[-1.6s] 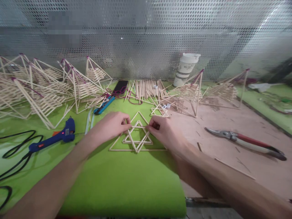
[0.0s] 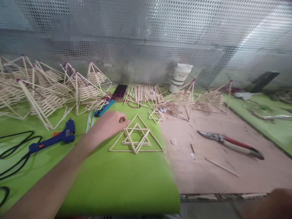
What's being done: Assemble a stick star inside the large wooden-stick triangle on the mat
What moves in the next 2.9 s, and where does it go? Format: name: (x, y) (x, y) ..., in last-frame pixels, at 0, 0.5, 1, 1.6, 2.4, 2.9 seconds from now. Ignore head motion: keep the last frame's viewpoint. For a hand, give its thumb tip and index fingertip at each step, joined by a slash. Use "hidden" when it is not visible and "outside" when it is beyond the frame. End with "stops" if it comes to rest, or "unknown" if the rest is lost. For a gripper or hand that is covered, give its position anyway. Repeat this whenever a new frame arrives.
small wooden stick star: (156, 114) (156, 114) (156, 114) (156, 111) (138, 124) (138, 129)
left hand: (129, 121)/(125, 127) (128, 120)/(123, 127) (127, 120)/(123, 127) (128, 118)/(125, 122) (140, 118)/(140, 111) (137, 122)/(134, 123)

